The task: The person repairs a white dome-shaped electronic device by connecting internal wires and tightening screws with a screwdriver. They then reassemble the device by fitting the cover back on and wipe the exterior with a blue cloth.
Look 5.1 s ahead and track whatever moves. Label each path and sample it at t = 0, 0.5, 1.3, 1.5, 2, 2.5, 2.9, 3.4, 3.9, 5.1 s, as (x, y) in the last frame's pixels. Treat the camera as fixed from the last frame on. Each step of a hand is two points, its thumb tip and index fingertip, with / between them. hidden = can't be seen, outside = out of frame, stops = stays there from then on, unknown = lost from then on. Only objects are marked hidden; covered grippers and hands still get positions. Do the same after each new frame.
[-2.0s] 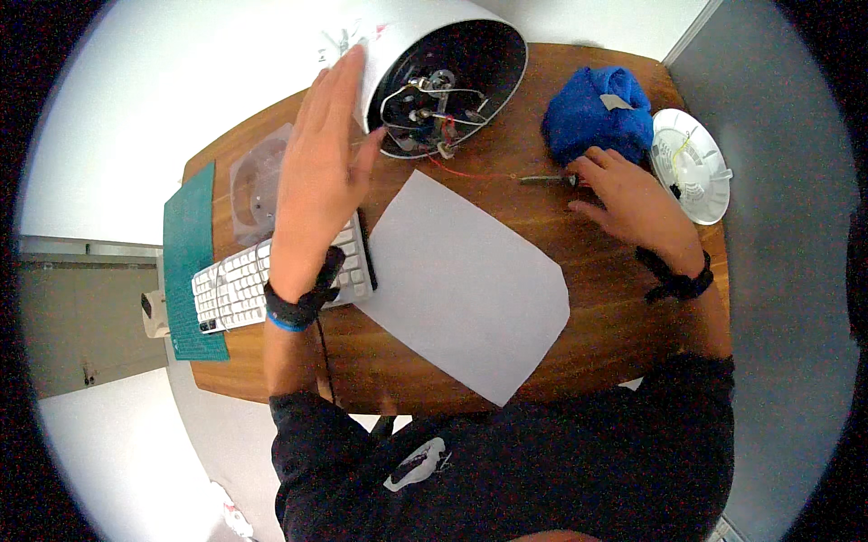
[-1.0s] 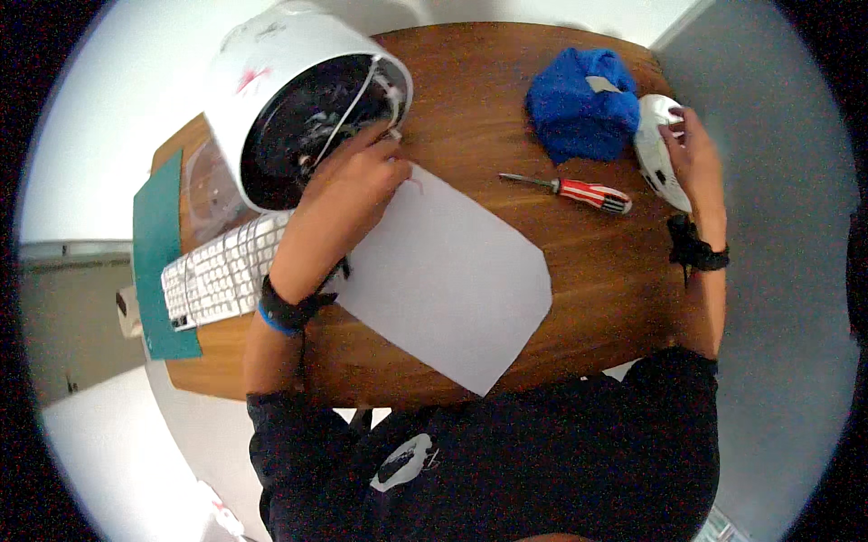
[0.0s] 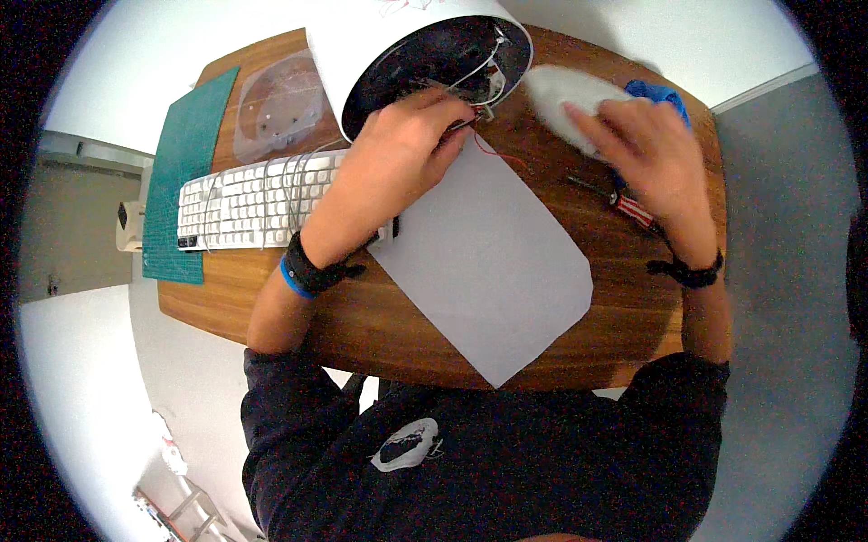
white rice cooker body with pink flower print: (414, 54) (414, 62) (412, 76) stops
round white vented base cover: (576, 108) (565, 137) (556, 137) stops
small metal screw: hidden hidden hidden hidden hidden hidden hidden (370, 182) (491, 164) (502, 166)
left hand: (460, 137)/(469, 111) (469, 137)/(477, 110) (392, 136)/(394, 126) (321, 127)/(317, 125) (276, 121)/(275, 121) (290, 123)/(296, 115) (296, 114)/(298, 97) (365, 191)/(364, 175) (487, 180)/(484, 161) (497, 180)/(485, 166)
right hand: (608, 145)/(578, 113) (513, 126)/(510, 116) (504, 131)/(488, 113) (494, 130)/(478, 116) (500, 132)/(482, 115) (496, 132)/(481, 117) (500, 134)/(478, 115) (516, 140)/(507, 128) (534, 170)/(526, 154) (516, 172)/(512, 152)

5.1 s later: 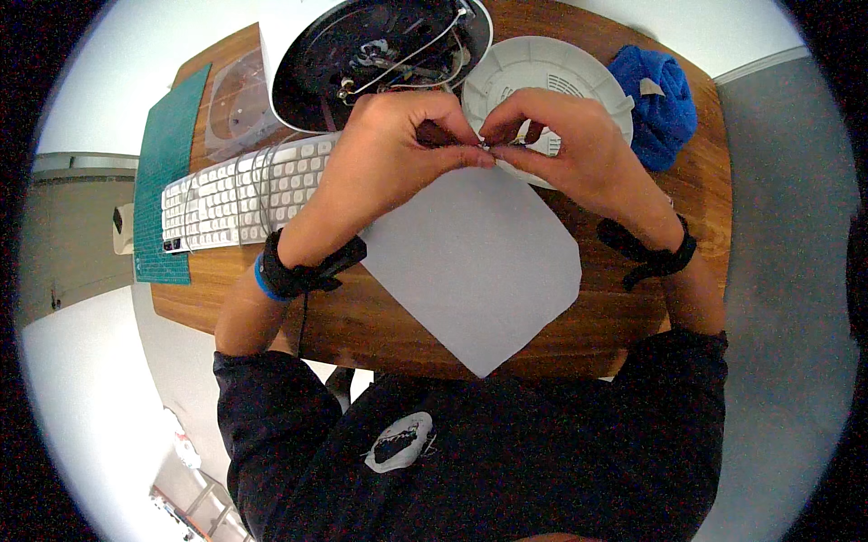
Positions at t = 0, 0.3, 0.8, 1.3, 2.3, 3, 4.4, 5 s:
small metal screw: (484, 145) (479, 119) (473, 116) (483, 124) (480, 142) hidden hidden hidden
left hand: (479, 160)/(464, 146) (468, 131)/(460, 121) (463, 128)/(464, 114) (468, 130)/(468, 121) (468, 147)/(461, 140) (437, 127)/(438, 109) (450, 94)/(455, 85) (455, 102)/(466, 85)
right hand: (500, 151)/(494, 128) (507, 127)/(497, 106) (510, 120)/(502, 103) (498, 131)/(493, 112) (491, 147)/(482, 128) (486, 133)/(486, 115) (503, 107)/(492, 91) (497, 110)/(489, 96)

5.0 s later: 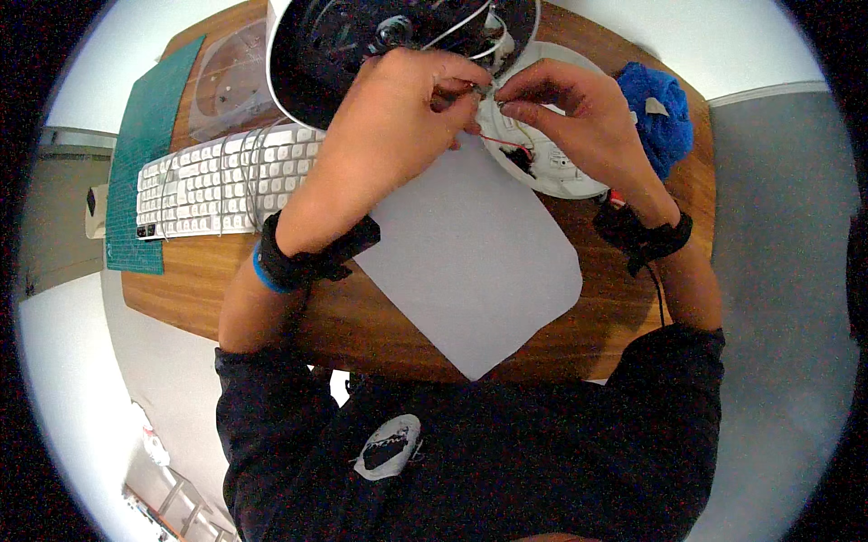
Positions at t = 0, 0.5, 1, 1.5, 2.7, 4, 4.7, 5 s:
white rice cooker body with pink flower print: (393, 38) (409, 46) (414, 53) (417, 57) (412, 51) (409, 41) stops
screwdriver with stars-and-stripes handle: (614, 198) hidden hidden hidden (624, 218) (576, 171) stops
left hand: (469, 99)/(480, 83) (485, 106)/(492, 84) (490, 116)/(498, 92) (493, 118)/(498, 98) (493, 116)/(496, 101) (496, 112)/(500, 98) stops
right hand: (509, 111)/(502, 97) (515, 118)/(511, 100) (513, 113)/(516, 101) (510, 120)/(514, 105) (636, 232)/(635, 193) (585, 199)/(605, 178) (581, 201)/(604, 183) (579, 202)/(601, 184)

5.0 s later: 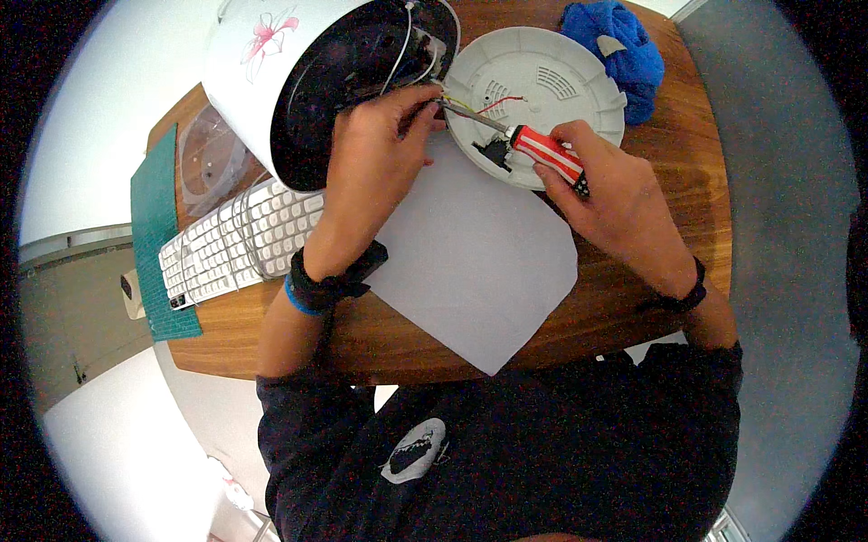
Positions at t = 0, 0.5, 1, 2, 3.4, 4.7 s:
screwdriver with stars-and-stripes handle: (529, 141) (526, 145) (527, 141) (525, 131) (520, 145) (547, 182)
right hand: (544, 169)/(562, 142) (546, 176)/(555, 137) (549, 169)/(554, 129) (546, 147)/(559, 134) (513, 144)/(512, 155) (543, 186)/(542, 187)

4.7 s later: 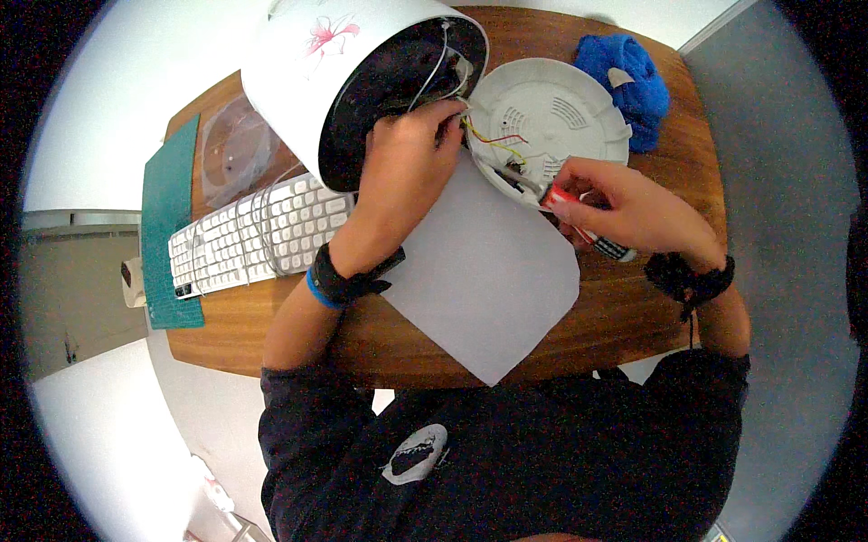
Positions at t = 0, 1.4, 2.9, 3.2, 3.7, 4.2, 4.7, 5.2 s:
white rice cooker body with pink flower print: (361, 81) (374, 64) (371, 16) (370, 16) (363, 15) (353, 20) stops
round white vented base cover: (548, 131) (548, 131) (454, 64) (456, 67) (458, 65) (449, 68) stops
screwdriver with stars-and-stripes handle: (559, 202) (665, 188) hidden hidden hidden hidden hidden hidden
left hand: (463, 122)/(461, 106) (353, 102)/(346, 29) (437, 112)/outside (439, 115)/outside (446, 110)/outside (445, 114)/outside stops
right hand: (556, 205)/(554, 207) (675, 174)/(679, 136) (494, 34)/outside (498, 39)/outside (503, 35)/outside (502, 30)/outside (504, 31)/outside (499, 30)/outside

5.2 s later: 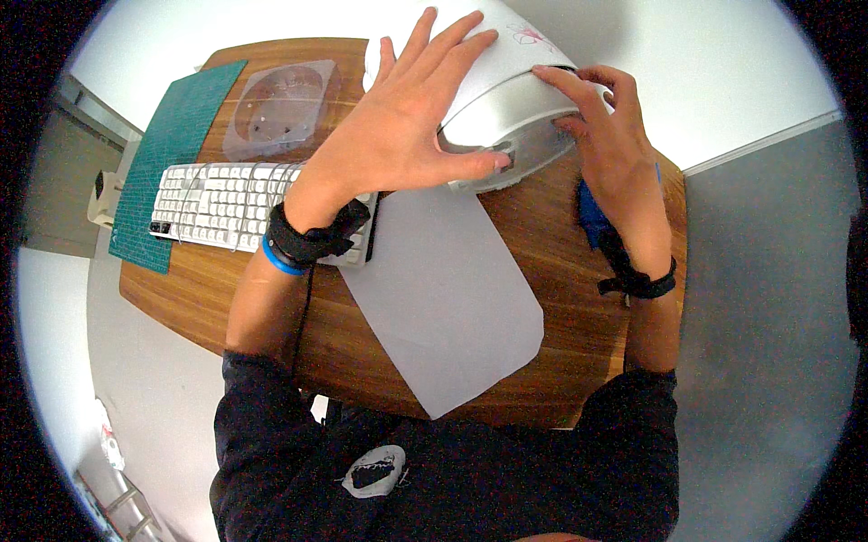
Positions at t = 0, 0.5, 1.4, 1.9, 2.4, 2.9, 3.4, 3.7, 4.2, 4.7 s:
white rice cooker body with pink flower print: (469, 57) (468, 56) (486, 52) (537, 117) (517, 133) (534, 146) stops
round white vented base cover: (511, 130) (516, 129) (502, 125) (533, 120) (525, 123) (548, 117) (575, 115) (569, 109) (560, 108) (546, 115)
left hand: (501, 165)/(486, 30) (488, 162)/(484, 31) (476, 126)/(475, 29) (459, 46)/(452, 30) (445, 37)/(444, 40) (498, 97)/(515, 59) (500, 207)/(524, 45) (486, 190)/(506, 15) (502, 190)/(507, 9) (486, 198)/(519, 31)
right hand: (565, 117)/(544, 71) (553, 114)/(544, 72) (531, 141)/(563, 81) (604, 100)/(619, 58) (574, 189)/(586, 90) (584, 186)/(607, 123) (604, 199)/(643, 129) (592, 199)/(639, 143) (588, 198)/(631, 148) (575, 202)/(613, 151)

